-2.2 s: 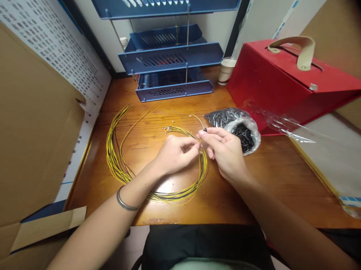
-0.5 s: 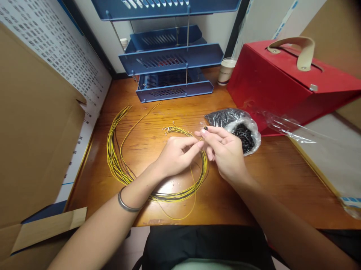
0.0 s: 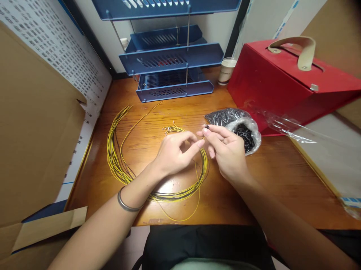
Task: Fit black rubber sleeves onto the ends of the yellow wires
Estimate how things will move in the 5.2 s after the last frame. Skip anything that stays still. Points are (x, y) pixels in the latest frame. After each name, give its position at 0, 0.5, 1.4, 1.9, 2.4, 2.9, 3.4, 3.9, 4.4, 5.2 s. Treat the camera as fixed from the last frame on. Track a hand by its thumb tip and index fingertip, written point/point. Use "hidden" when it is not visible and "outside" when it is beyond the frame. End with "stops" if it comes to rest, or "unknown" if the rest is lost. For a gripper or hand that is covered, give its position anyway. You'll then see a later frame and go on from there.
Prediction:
black rubber sleeve: (207, 127) (204, 128) (198, 133) (198, 132) (198, 132) (198, 132) (210, 123) (279, 81) (257, 134) (194, 120)
yellow and black wire: (182, 221) (181, 221) (183, 223) (183, 224) (183, 223) (184, 224) (183, 215) (217, 150) (190, 155) (194, 197)
left hand: (203, 142)/(197, 149) (203, 144)/(204, 150) (195, 135)/(195, 134) (193, 134)/(195, 134) (192, 135)/(196, 135) (192, 135)/(194, 134) (205, 142)/(203, 137) (218, 164)/(202, 172) (127, 120)/(119, 131) (154, 165)/(158, 160)
right hand: (202, 130)/(203, 130) (200, 131)/(202, 131) (193, 137)/(194, 133) (198, 136)/(193, 130) (197, 137)/(192, 134) (198, 136)/(193, 132) (208, 127)/(204, 122) (273, 87)/(268, 80) (258, 138)/(249, 134) (195, 124)/(194, 122)

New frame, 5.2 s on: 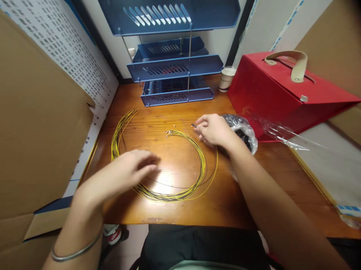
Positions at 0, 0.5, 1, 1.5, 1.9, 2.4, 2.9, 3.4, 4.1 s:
black rubber sleeve: (193, 125) (190, 119) stops
yellow and black wire: (192, 199) (190, 192) stops
left hand: (154, 166)/(158, 162) (174, 195)/(172, 199) (182, 176)/(171, 182) (168, 127)/(168, 128) (166, 131)/(168, 130) (168, 133)/(167, 134) (168, 129)/(168, 128) (174, 133)/(169, 132) (176, 139)/(172, 135)
right hand: (195, 129)/(194, 127) (194, 120)/(193, 121) (200, 132)/(196, 125) (207, 142)/(197, 136) (206, 142)/(198, 137) (196, 145)/(194, 144) (197, 145)/(193, 144) (192, 143)/(189, 137) (181, 141)/(174, 131)

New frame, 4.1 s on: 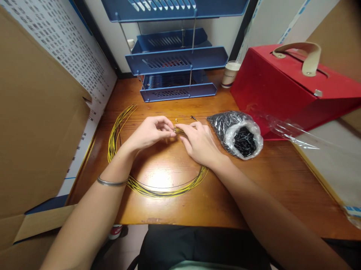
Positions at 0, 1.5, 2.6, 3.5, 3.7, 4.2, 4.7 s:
yellow and black wire: hidden (186, 130) (192, 124) (210, 113) (217, 105) (191, 132) (185, 133)
left hand: (178, 136)/(174, 131) (171, 125)/(171, 124) (172, 112)/(170, 108) (212, 172)/(204, 180) (217, 176)/(202, 182) (192, 123)/(179, 146) (173, 103)/(171, 128)
right hand: (182, 138)/(175, 127) (192, 135)/(191, 136) (195, 128)/(190, 135) (209, 116)/(202, 114) (214, 110)/(206, 109) (190, 131)/(193, 141) (188, 137)/(189, 147)

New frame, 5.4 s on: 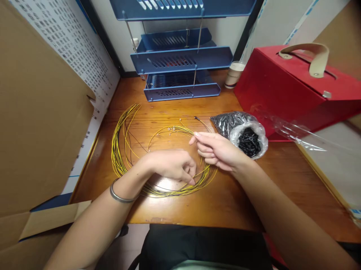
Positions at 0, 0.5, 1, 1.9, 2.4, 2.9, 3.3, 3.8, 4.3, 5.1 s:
yellow and black wire: (193, 133) (194, 154) (211, 156) (219, 157) (224, 164) (227, 166) (227, 168) (227, 166) (198, 126) (203, 135)
left hand: (195, 185)/(189, 183) (196, 164)/(184, 172) (204, 166)/(185, 175) (164, 178)/(161, 175) (173, 200)/(165, 176) (171, 159)/(161, 156) (172, 138)/(169, 140) (179, 131)/(179, 128) (168, 110)/(171, 121) (160, 143)/(155, 147)
right hand: (194, 133)/(193, 143) (195, 134)/(192, 139) (214, 120)/(213, 124) (210, 132)/(206, 142) (208, 134)/(210, 151) (208, 133)/(211, 152) (205, 137)/(210, 155) (208, 130)/(212, 150) (203, 133)/(200, 133) (197, 144)/(194, 160)

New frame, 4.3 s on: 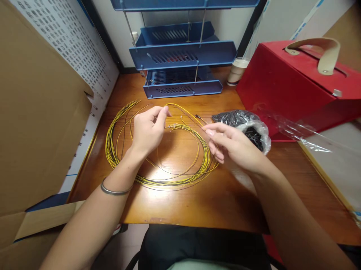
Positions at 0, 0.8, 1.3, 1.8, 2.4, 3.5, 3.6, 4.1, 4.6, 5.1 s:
yellow and black wire: (200, 124) (204, 135) (214, 116) (229, 112) (241, 109) (195, 133) (193, 125) (208, 122) (215, 118) (219, 116)
left hand: (168, 108)/(171, 119) (159, 142)/(154, 146) (160, 185)/(158, 182) (158, 183)/(158, 184) (177, 166)/(165, 170) (194, 113)/(198, 124) (167, 96)/(175, 105) (214, 151)/(204, 163) (214, 146)/(208, 170) (215, 154)/(209, 171)
right hand: (204, 132)/(201, 132) (198, 144)/(195, 160) (208, 125)/(201, 138) (226, 117)/(220, 129) (240, 113)/(239, 119) (197, 139)/(200, 133) (196, 138)/(195, 145) (211, 126)/(204, 129) (214, 116)/(200, 127) (209, 121)/(203, 129)

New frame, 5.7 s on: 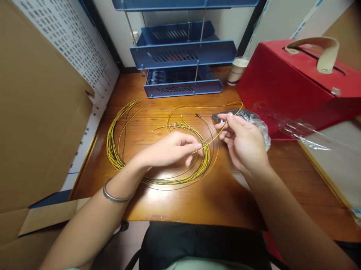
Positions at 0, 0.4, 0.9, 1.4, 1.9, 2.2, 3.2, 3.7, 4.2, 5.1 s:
yellow and black wire: (240, 105) (235, 114) (243, 110) (245, 110) (243, 110) stops
left hand: (207, 146)/(201, 159) (203, 132)/(201, 147) (194, 124)/(195, 141) (203, 127)/(199, 145) (202, 130)/(201, 137) (200, 136)/(199, 132) (199, 124)/(194, 142) (203, 131)/(199, 138) (194, 125)/(195, 127) (195, 133)/(198, 132)
right hand: (223, 111)/(217, 117) (211, 118)/(201, 135) (220, 113)/(217, 122) (200, 131)/(202, 132) (203, 131)/(203, 130) (203, 128)/(205, 131) (201, 128)/(205, 131) (202, 127)/(206, 130) (205, 125)/(208, 129) (204, 127)/(206, 132)

